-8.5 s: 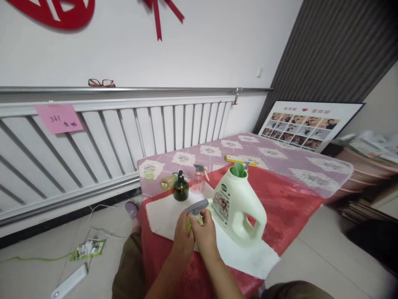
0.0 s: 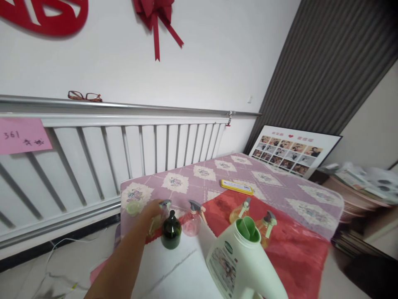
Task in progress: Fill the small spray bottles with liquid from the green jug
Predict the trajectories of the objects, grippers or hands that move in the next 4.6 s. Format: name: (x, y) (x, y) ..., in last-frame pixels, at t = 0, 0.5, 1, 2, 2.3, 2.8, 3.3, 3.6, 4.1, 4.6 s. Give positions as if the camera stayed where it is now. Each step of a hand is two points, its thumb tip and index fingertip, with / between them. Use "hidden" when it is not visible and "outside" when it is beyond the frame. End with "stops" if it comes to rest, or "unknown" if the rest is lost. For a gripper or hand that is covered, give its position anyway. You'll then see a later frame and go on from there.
yellow-green spray bottle body: (156, 224) (140, 244) (148, 264) outside outside outside outside outside outside outside
grey spray head with pale green trigger: (165, 206) (144, 211) (152, 233) outside outside outside (239, 263) (167, 248) (145, 271) (143, 273)
left hand: (166, 201)/(165, 199) (144, 221)/(141, 206) unknown

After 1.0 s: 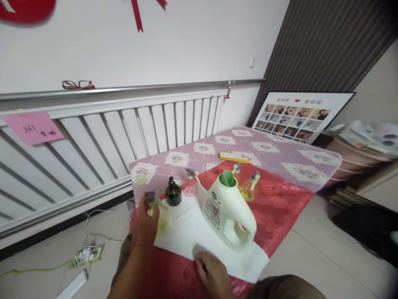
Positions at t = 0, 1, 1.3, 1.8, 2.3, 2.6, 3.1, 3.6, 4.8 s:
yellow-green spray bottle body: (158, 214) (180, 246) (179, 247) (180, 246) (183, 245) (185, 245) (187, 244) (187, 246) (192, 231)
grey spray head with pale green trigger: (159, 195) (185, 239) (185, 240) (185, 238) (219, 199) (169, 199) (157, 220) stops
right hand: (199, 259)/(195, 263) (184, 247)/(181, 233) (181, 243)/(182, 235) (183, 244)/(177, 231) (197, 201)/(200, 194) (174, 201)/(167, 192) (154, 217)/(153, 211) (197, 219)/(195, 211) (240, 220)/(241, 215)

